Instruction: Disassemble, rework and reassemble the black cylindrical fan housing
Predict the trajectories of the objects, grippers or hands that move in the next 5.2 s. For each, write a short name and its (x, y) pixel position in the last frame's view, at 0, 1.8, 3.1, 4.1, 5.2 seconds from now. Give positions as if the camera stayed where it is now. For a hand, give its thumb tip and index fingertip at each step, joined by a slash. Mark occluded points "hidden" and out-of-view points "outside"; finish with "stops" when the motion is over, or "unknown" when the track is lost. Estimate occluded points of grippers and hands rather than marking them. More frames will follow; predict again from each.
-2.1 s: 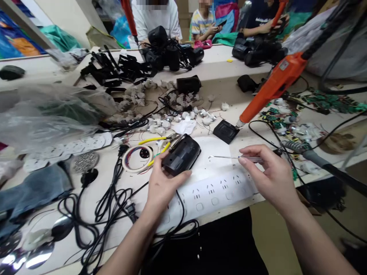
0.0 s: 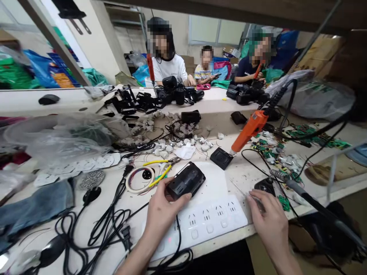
black housing body half: (185, 186) (172, 188) (175, 188) (174, 182) (178, 182)
black curved housing cover: (187, 179) (183, 182) (183, 181) (188, 172) (196, 153)
small blue-handled screwdriver: (244, 194) (244, 185) stops
left hand: (188, 192)/(174, 180) (181, 206)/(178, 169) (183, 208)/(183, 168) (181, 207)/(176, 162) (178, 206)/(173, 166)
right hand: (251, 197)/(248, 195) (183, 211)/(180, 168) (186, 198)/(181, 170) (194, 187)/(192, 158) (198, 178)/(194, 181)

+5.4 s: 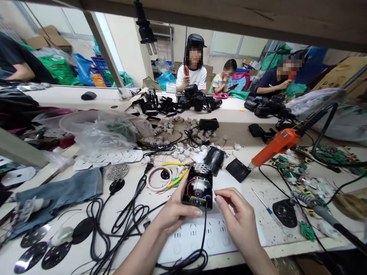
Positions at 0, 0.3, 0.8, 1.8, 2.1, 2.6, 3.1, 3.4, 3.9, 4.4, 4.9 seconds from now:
black housing body half: (198, 189) (202, 194) (200, 201) (200, 203) (201, 205) (198, 197) (185, 184) (183, 184) (194, 182) (192, 185) (192, 185)
motor with black perforated disc: (200, 185) (205, 194) (205, 204) (207, 204) (208, 203) (217, 191) (229, 186) (232, 186) (235, 185) (230, 190) (221, 197)
small green circuit board: (198, 201) (203, 213) (207, 222) (209, 220) (207, 222) (203, 212) (196, 195) (201, 192) (209, 192) (208, 197) (203, 200)
left hand: (201, 217)/(192, 170) (203, 226)/(197, 173) (200, 233)/(197, 177) (203, 231)/(194, 175) (205, 235)/(198, 178) (205, 225)/(194, 174) (192, 202)/(182, 164) (188, 199)/(184, 167) (195, 193)/(194, 178) (198, 202)/(195, 195) (202, 206)/(193, 203)
right hand: (220, 196)/(215, 195) (222, 197)/(216, 198) (220, 209)/(215, 213) (219, 207)/(214, 213) (220, 204)/(218, 213) (231, 202)/(225, 205) (242, 201)/(229, 199) (245, 203)/(233, 200) (246, 198)/(237, 198) (242, 206)/(232, 206) (233, 206)/(227, 218)

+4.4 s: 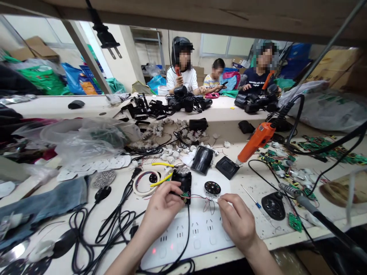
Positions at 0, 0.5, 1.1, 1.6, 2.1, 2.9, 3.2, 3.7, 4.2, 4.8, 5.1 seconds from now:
motor with black perforated disc: (212, 189) (206, 196) (206, 197) (200, 192) stops
small green circuit board: (186, 197) (183, 201) (182, 207) (182, 206) (182, 206) (178, 192) stops
black power cord with plug: (182, 260) (182, 260) (182, 260) (182, 260) (182, 260) (182, 260) outside outside (174, 274) (242, 191) (237, 192)
left hand: (183, 203)/(181, 197) (186, 207)/(179, 204) (186, 215)/(182, 200) (184, 213)/(180, 196) (185, 215)/(181, 197) outside outside (141, 267)/(153, 250) (175, 259)/(178, 250) (196, 248)/(204, 218) (193, 245)/(201, 216)
right hand: (226, 203)/(215, 204) (219, 204)/(214, 217) (213, 207)/(212, 216) (212, 201)/(207, 206) outside outside outside outside/(174, 266) outside (251, 213)/(247, 214) (246, 214)/(242, 216)

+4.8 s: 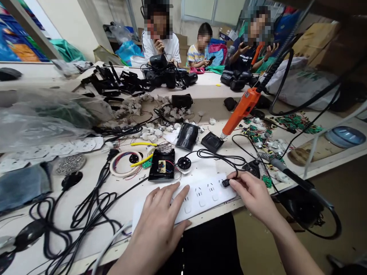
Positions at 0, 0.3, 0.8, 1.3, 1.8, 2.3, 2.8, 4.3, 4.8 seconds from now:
motor with black perforated disc: (184, 164) (184, 164) (184, 164) (184, 164) (184, 164) (184, 164) (183, 166) (178, 155) (167, 168)
small green circuit board: (162, 167) (162, 167) (162, 167) (162, 167) (162, 167) (162, 167) (162, 167) (143, 171) (148, 178)
black power cord with plug: (225, 160) (221, 163) (219, 165) (220, 163) (151, 217) (140, 236) (160, 210) hidden hidden
left hand: (182, 215)/(189, 189) (179, 212)/(186, 187) (183, 214)/(186, 192) (184, 218)/(186, 195) (154, 194)/(163, 185) (146, 203)/(149, 195) (158, 217)/(157, 222) (95, 207)/(130, 195) (133, 191)/(136, 187)
right hand: (232, 179)/(229, 180) (228, 180)/(224, 182) (226, 184)/(222, 187) (228, 181)/(230, 183) (189, 256)/(182, 263) (192, 189)/(192, 191) (184, 173)/(186, 157) (182, 161)/(191, 144) (172, 173)/(176, 155)

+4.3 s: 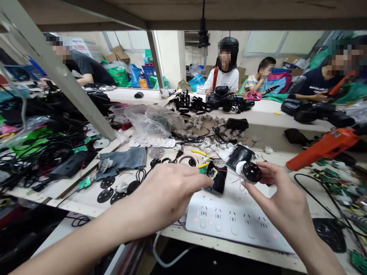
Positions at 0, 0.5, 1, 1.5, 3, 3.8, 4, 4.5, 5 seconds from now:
motor with black perforated disc: (251, 172) (233, 180) (231, 174) (223, 167) (220, 164) (214, 156) (211, 154) (209, 152) (215, 152)
small green circuit board: (212, 174) (206, 182) hidden hidden hidden (203, 173) (201, 173) (194, 180) (199, 181)
left hand: (196, 185)/(212, 188) (201, 187)/(202, 185) (218, 185)/(219, 183) (221, 175)/(217, 178) (216, 173)/(213, 176) (206, 182)/(201, 168) (206, 184)/(200, 173) (200, 189)/(200, 174) (201, 189)/(203, 173)
right hand: (250, 179)/(258, 166) (233, 186)/(238, 172) (235, 183)/(236, 167) (225, 174)/(226, 162) (220, 170)/(222, 158) (215, 164)/(218, 151) (214, 162)/(216, 148) (211, 161)/(213, 147) (215, 160)/(220, 147)

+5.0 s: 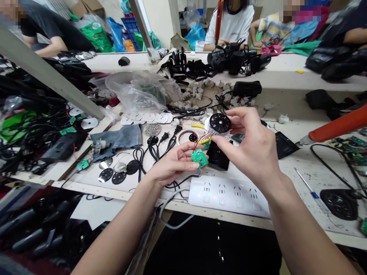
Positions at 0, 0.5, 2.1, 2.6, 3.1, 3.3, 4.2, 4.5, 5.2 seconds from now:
motor with black perforated disc: (219, 124) (226, 136) hidden hidden (227, 144) (224, 143) (221, 148) (219, 148) (221, 151)
small green circuit board: (200, 158) (205, 164) hidden hidden hidden (204, 172) stops
right hand: (219, 134)/(225, 117) (226, 145)/(231, 129) unknown

